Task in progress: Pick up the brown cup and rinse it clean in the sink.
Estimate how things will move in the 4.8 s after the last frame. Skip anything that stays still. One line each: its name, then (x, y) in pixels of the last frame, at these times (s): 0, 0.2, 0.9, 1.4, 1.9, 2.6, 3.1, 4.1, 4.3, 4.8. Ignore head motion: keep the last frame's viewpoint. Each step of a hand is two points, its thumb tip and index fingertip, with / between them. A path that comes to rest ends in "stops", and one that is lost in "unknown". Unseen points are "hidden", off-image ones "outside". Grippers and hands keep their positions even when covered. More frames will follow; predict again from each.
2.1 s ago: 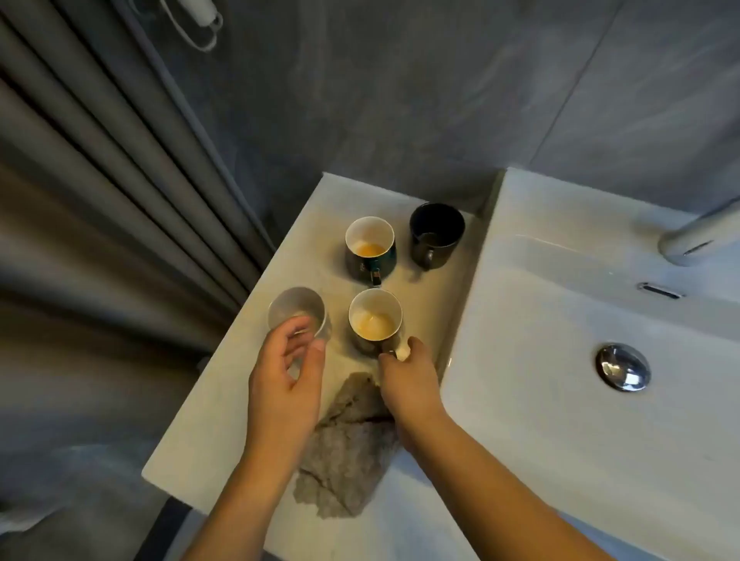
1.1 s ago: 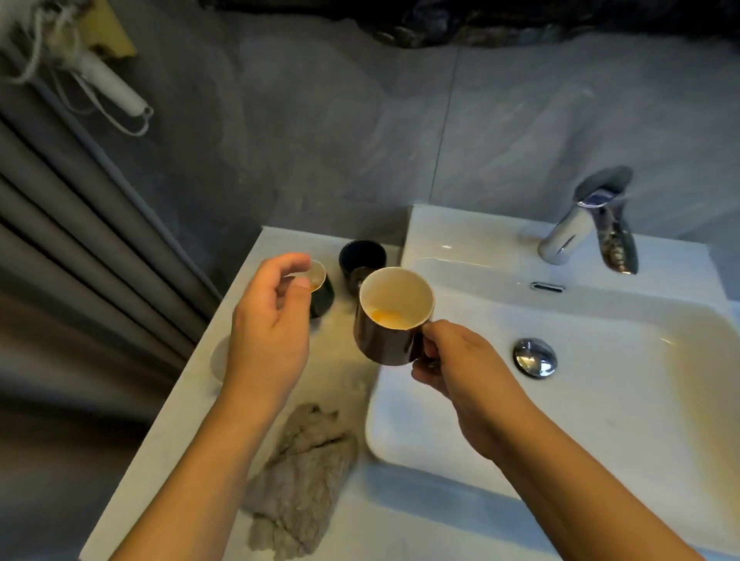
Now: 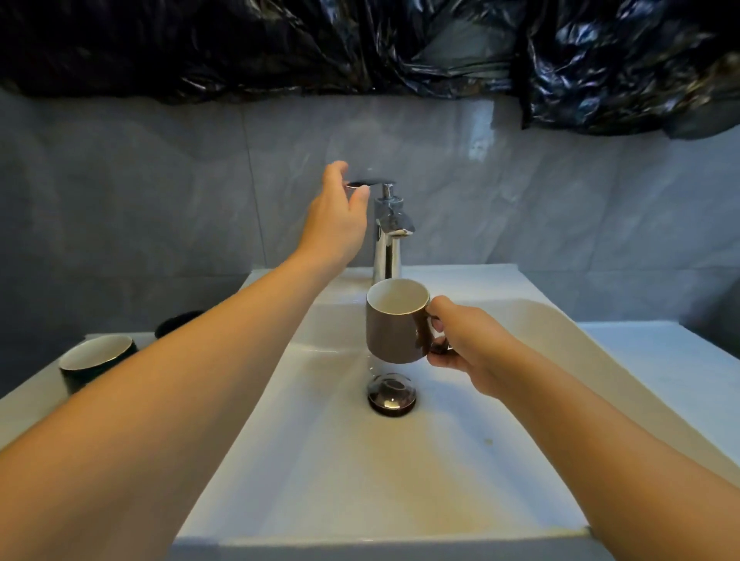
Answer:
brown cup: (398, 322) (397, 309) (396, 306) (398, 309) (420, 339) (409, 347) (397, 344) (394, 332) (395, 332) (400, 335)
chrome faucet lever: (368, 183) (371, 180) (375, 175) (378, 173) (374, 173) (374, 173) (374, 173) (380, 173) (382, 173) (374, 171)
left hand: (361, 185)/(350, 170) (360, 185)/(363, 179) (360, 174)/(367, 174) (363, 166)/(370, 171) (392, 299)/(409, 320) (381, 329)/(409, 323) (351, 181)/(353, 212) (355, 149)/(369, 178) (354, 148)/(367, 178) (403, 326)/(403, 298)
right hand: (432, 304)/(428, 324) (433, 295)/(433, 316) (435, 293)/(425, 308) (436, 294)/(427, 310) (458, 310)/(455, 332) (445, 310)/(434, 336) (437, 309)/(426, 334) (441, 304)/(421, 322) (440, 304)/(421, 320) (442, 303)/(428, 322)

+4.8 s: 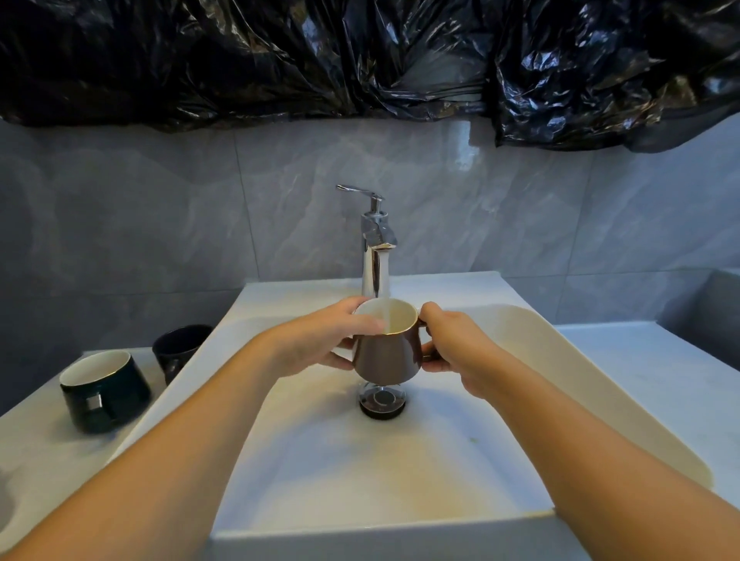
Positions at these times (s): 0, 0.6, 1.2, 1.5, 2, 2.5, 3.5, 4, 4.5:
brown cup: (387, 342) (403, 329) (395, 347) (394, 343) (383, 335) (393, 332) (410, 343) (393, 356) (387, 333)
left hand: (389, 334)/(389, 308) (406, 349)/(403, 297) (389, 293)/(391, 328) (378, 290)/(385, 335) (370, 294)/(382, 310) (374, 297)/(385, 310) (417, 341)/(396, 356) (396, 317)/(387, 343) (380, 311)/(392, 325)
right hand: (426, 311)/(413, 329) (437, 309)/(417, 322) (408, 313)/(430, 302) (381, 309)/(404, 313) (377, 309)/(396, 312) (418, 290)/(395, 349) (419, 315)/(393, 333) (406, 333)/(390, 365) (413, 300)/(389, 317)

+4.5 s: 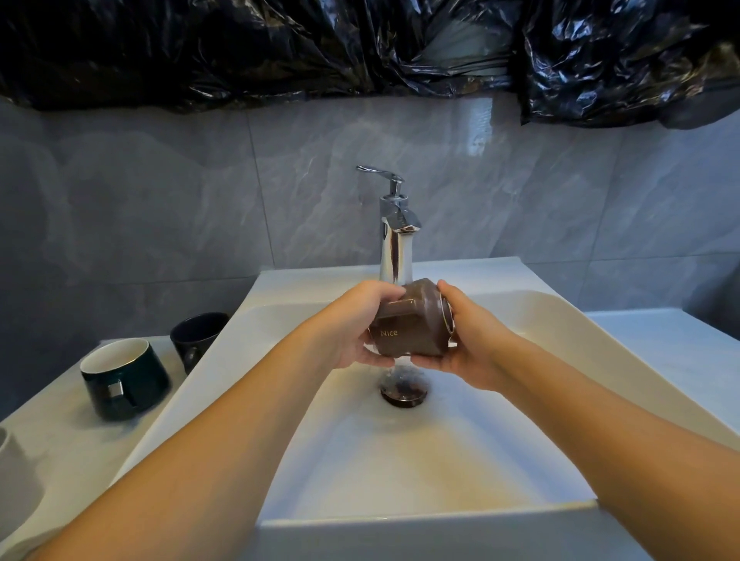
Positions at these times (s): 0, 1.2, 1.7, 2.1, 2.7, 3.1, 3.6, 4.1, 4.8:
brown cup: (410, 319) (398, 307) (402, 298) (404, 310) (402, 299) (417, 297) (411, 284) (412, 314) (409, 313)
left hand: (403, 296)/(415, 311) (395, 283)/(401, 286) (391, 272)/(396, 272) (386, 280)/(395, 307) (368, 283)/(393, 318) (382, 280)/(395, 313) (371, 293)/(388, 268) (365, 319)/(389, 328) (373, 207)/(371, 156)
right hand: (437, 285)/(413, 303) (414, 271)/(411, 265) (415, 255)/(415, 255) (404, 272)/(408, 269) (413, 311)/(399, 265) (451, 299)/(422, 259) (423, 304)/(438, 238) (421, 310)/(414, 268) (422, 289)/(406, 318)

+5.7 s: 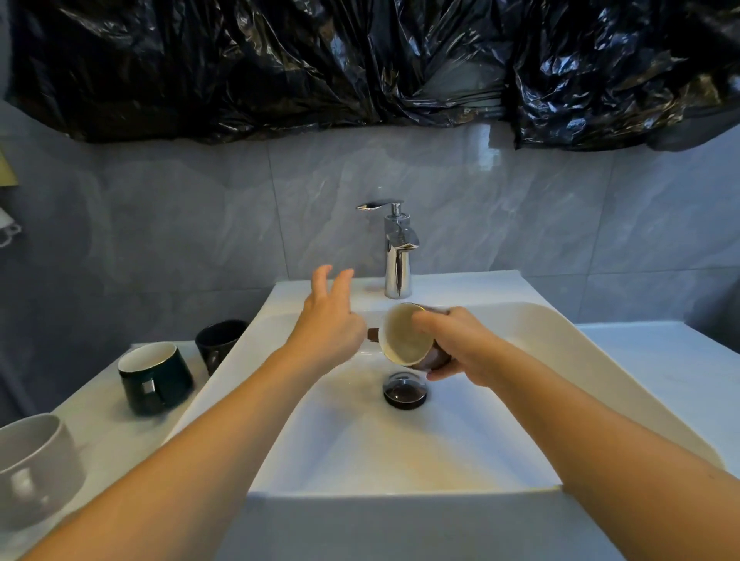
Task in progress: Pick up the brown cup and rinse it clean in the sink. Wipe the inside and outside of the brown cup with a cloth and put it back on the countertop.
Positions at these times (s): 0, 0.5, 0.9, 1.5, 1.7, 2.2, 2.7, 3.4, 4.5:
brown cup: (413, 337) (378, 340) (356, 385) (321, 395) (332, 387) (395, 321) (424, 325) (430, 330) (451, 325)
gray fluffy cloth: hidden (59, 538) (59, 538) outside outside (272, 352) (380, 330) (342, 303) (381, 396)
left hand: (344, 316)/(350, 268) (315, 386)/(318, 345) (184, 399)/(201, 371) (139, 513)/(133, 521) (153, 403)/(149, 421) (230, 285)/(234, 271) (393, 301)/(372, 269) (331, 291)/(314, 248) (396, 360)/(442, 330)
right hand: (411, 321)/(415, 322) (399, 379)/(376, 305) (350, 354)/(363, 365) (322, 372)/(330, 376) (327, 360)/(340, 369) (396, 300)/(411, 298) (413, 302)/(408, 305) (446, 295)/(430, 301) (457, 288)/(441, 299)

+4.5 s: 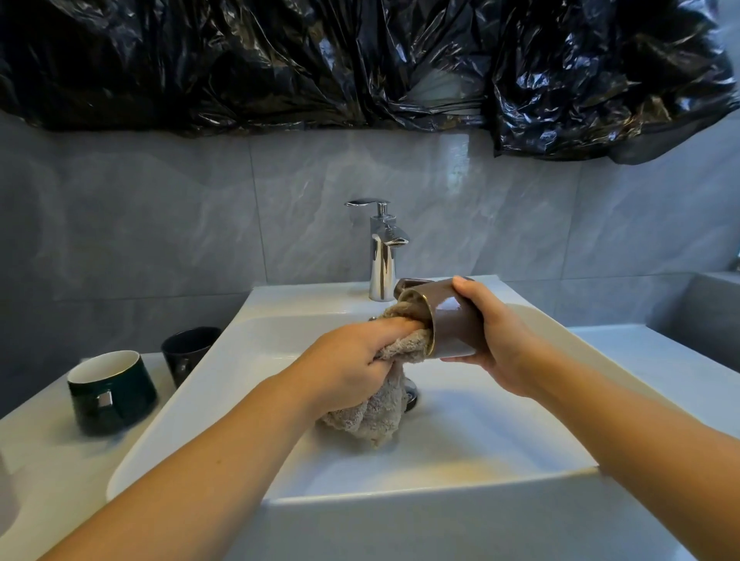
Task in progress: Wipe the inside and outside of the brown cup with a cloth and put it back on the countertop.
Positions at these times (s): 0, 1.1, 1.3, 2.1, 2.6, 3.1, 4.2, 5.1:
brown cup: (445, 318) (435, 313) (446, 321) (416, 332) (418, 323) (419, 321) (417, 324) (421, 301)
gray fluffy cloth: (377, 391) (384, 318) (392, 316) (362, 414) (328, 320) (362, 420) (375, 319) (385, 312)
left hand: (391, 355)/(438, 321) (369, 358)/(400, 344) (376, 356)/(406, 349) (384, 366)/(400, 359) (376, 352)/(411, 312) (395, 349)/(403, 350) (387, 353)/(404, 326) (374, 337)/(396, 327)
right hand: (451, 279)/(435, 292) (452, 290)/(421, 274) (431, 277)/(424, 262) (415, 285)/(400, 281) (432, 285)/(406, 277) (443, 288)/(406, 270) (438, 296)/(413, 282) (436, 264)/(426, 267)

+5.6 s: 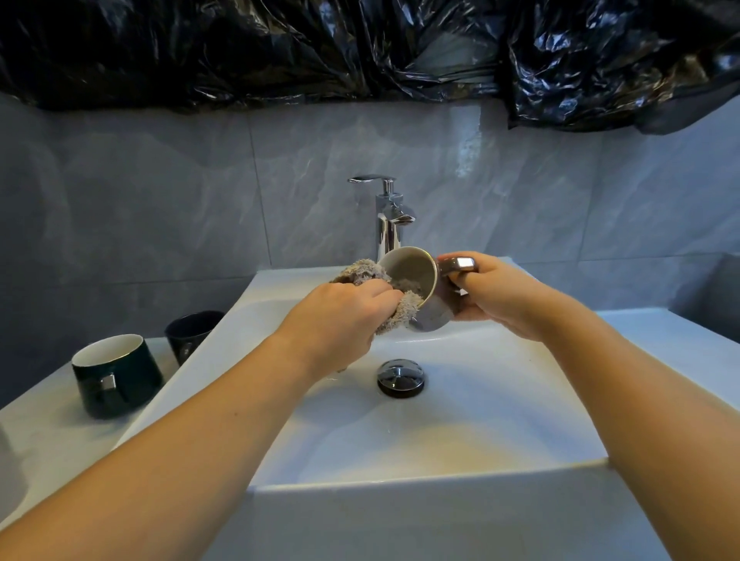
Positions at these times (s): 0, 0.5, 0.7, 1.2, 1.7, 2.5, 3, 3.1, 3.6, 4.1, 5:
brown cup: (419, 288) (444, 320) (440, 319) (409, 313) (428, 294) (452, 301) (463, 297) (461, 296) (456, 286) (450, 283) (451, 294)
gray fluffy cloth: (378, 291) (396, 314) (408, 330) (358, 408) (389, 295) (388, 309) (397, 336) (397, 333) (391, 360) (389, 387) (395, 283)
left hand: (360, 327)/(385, 311) (376, 343)/(404, 336) (390, 340)/(428, 322) (396, 357)/(397, 338) (392, 314)/(419, 300) (421, 321)/(438, 304) (404, 292)/(411, 273) (407, 279)/(389, 275) (393, 285)/(397, 286) (403, 347)/(434, 306) (407, 337)/(428, 327)
right hand: (454, 275)/(428, 269) (433, 306)/(427, 313) (434, 321)/(430, 313) (411, 321)/(406, 284) (418, 264)/(411, 283) (438, 261)/(424, 293) (442, 252)/(440, 287) (443, 251)/(441, 288) (444, 243)/(440, 276) (445, 245)/(439, 264) (438, 244)/(425, 281)

